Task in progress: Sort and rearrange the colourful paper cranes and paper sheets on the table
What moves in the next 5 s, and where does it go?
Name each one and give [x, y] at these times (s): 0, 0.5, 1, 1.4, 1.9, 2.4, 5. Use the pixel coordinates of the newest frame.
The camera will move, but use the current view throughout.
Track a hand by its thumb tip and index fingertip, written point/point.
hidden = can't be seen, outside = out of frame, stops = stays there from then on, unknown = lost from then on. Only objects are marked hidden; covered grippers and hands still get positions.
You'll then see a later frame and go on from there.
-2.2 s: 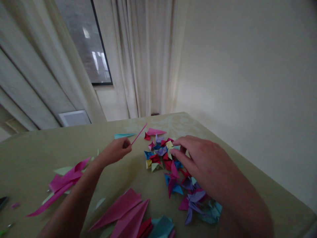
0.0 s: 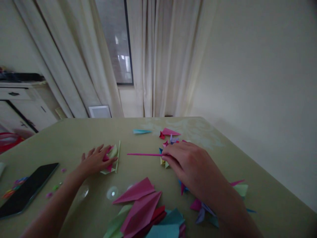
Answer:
pink paper stick: [150, 155] [167, 159] [160, 151] [159, 151] [164, 147] [160, 146] [146, 147]
light green paper stick: [118, 157] [118, 157] [129, 153] [131, 155] [142, 139] [151, 142] [139, 153]
left hand: [116, 158]/[111, 147] [128, 151]/[125, 146] [130, 149]/[129, 149] [134, 152]/[133, 154] [150, 140]/[148, 144] [156, 151]/[155, 149] [140, 134]/[141, 130]
right hand: [165, 155]/[164, 158] [165, 155]/[163, 158] [166, 154]/[160, 151] [164, 155]/[161, 156] [161, 148]/[159, 148] [156, 147]/[155, 151] [129, 205]/[131, 209]

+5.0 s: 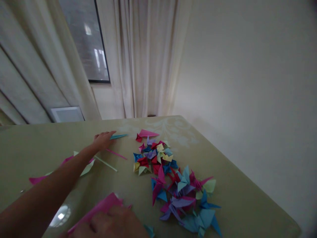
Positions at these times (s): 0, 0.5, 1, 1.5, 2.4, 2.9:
small light blue paper plane: [118, 137] [136, 127] [147, 126] [97, 164] [62, 204] [90, 228]
small pink paper plane: [148, 134] [148, 134] [149, 121] [101, 167] [69, 211] hidden
small red origami piece: [139, 138] [139, 138] [139, 138] [139, 138] [123, 172] hidden
left hand: [113, 138]/[115, 133] [133, 127]/[132, 129] [144, 124]/[143, 127] [94, 158]/[99, 157] [53, 199]/[60, 194] [81, 212]/[98, 192]

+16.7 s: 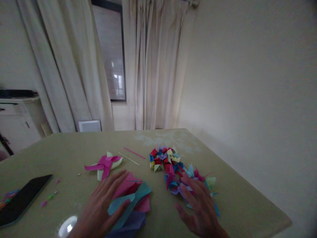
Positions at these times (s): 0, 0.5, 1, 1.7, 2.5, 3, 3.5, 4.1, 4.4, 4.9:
light green paper stick: [128, 158] [128, 158] [128, 158] [128, 158] [115, 165] [111, 176] [113, 171] stops
magenta paper pinwheel: [104, 165] [107, 164] [111, 177] [145, 178] [114, 217] [130, 220] [166, 192] [158, 197] [162, 166] [142, 165]
light green paper pinwheel: [108, 165] [115, 163] [99, 184] [119, 179] [97, 189] [98, 214] [139, 188] [147, 193] [152, 166] [135, 171]
large pink paper plane: [126, 185] [126, 185] [127, 186] [158, 178] hidden hidden hidden hidden hidden hidden
large light blue paper plane: [124, 206] [124, 206] [123, 208] [149, 197] [154, 169] [160, 170] [155, 159] [162, 156] [160, 147] [147, 142]
light green paper plane: [102, 207] [102, 207] [104, 211] [134, 196] hidden hidden [148, 166] [149, 165] hidden hidden
purple paper plane: [131, 224] [131, 224] [131, 224] [161, 214] hidden hidden hidden hidden hidden hidden
bunch of colourful paper cranes: [191, 185] [183, 173] [170, 160] [156, 160] [141, 171] [141, 175] [148, 170] [150, 170] [139, 169] [136, 177]
bunch of small colourful origami pieces: [165, 159] [165, 159] [154, 154] [148, 149] [149, 150] [148, 152] [137, 150] [146, 148] [151, 144] [151, 144]
left hand: [125, 200]/[127, 175] [110, 164]/[108, 156] [108, 214]/[114, 189] [146, 165]/[147, 161] [126, 190]/[133, 169] [129, 237]/[134, 195] [164, 223]/[173, 189] [139, 158]/[139, 151] [132, 179]/[138, 168] [131, 194]/[138, 174]
right hand: [179, 201]/[180, 189] [178, 184]/[181, 163] [163, 159]/[164, 150] [157, 177]/[158, 160] [152, 182]/[150, 159] [165, 157]/[169, 146] [147, 150]/[146, 145] [155, 218]/[150, 189] [157, 172]/[159, 157] [145, 160]/[145, 150]

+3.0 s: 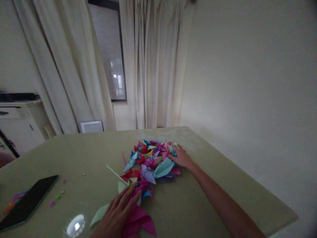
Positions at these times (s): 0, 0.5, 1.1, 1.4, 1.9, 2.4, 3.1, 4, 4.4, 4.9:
magenta paper pinwheel: [136, 217] [171, 190] [163, 194] [166, 164] [146, 164] [138, 168] [128, 182] [162, 189] [172, 178] [162, 169]
light green paper pinwheel: [105, 212] [144, 186] [151, 191] [155, 165] [139, 169] [128, 176] [105, 208] [135, 205] [150, 176] [153, 178]
large light blue paper plane: [164, 168] [159, 157] [166, 154] [164, 145] [152, 141] [143, 146] [143, 146] [127, 159] [103, 177] hidden
bunch of colourful paper cranes: [145, 173] [152, 168] [153, 168] [143, 168] [140, 175] [142, 175] [146, 175] [145, 173] [139, 175] [139, 178]
bunch of small colourful origami pieces: [151, 151] [140, 149] [149, 146] [154, 143] [154, 143] [154, 143] [154, 143] [139, 141] [127, 143] [127, 143]
left hand: [135, 234]/[139, 193] [170, 219]/[177, 186] [142, 156]/[142, 150] [136, 178]/[141, 166] [136, 192]/[142, 173] [167, 214]/[174, 184] [137, 187]/[139, 169] [155, 214]/[164, 196] [166, 189]/[166, 169] [129, 165]/[127, 159]
right hand: [168, 155]/[172, 144] [150, 148]/[148, 144] [160, 215]/[154, 187] [161, 170]/[162, 155] [149, 159]/[148, 149] [142, 161]/[140, 151] [157, 179]/[156, 161] [141, 146]/[145, 141] [140, 153]/[138, 147] [162, 179]/[160, 159]

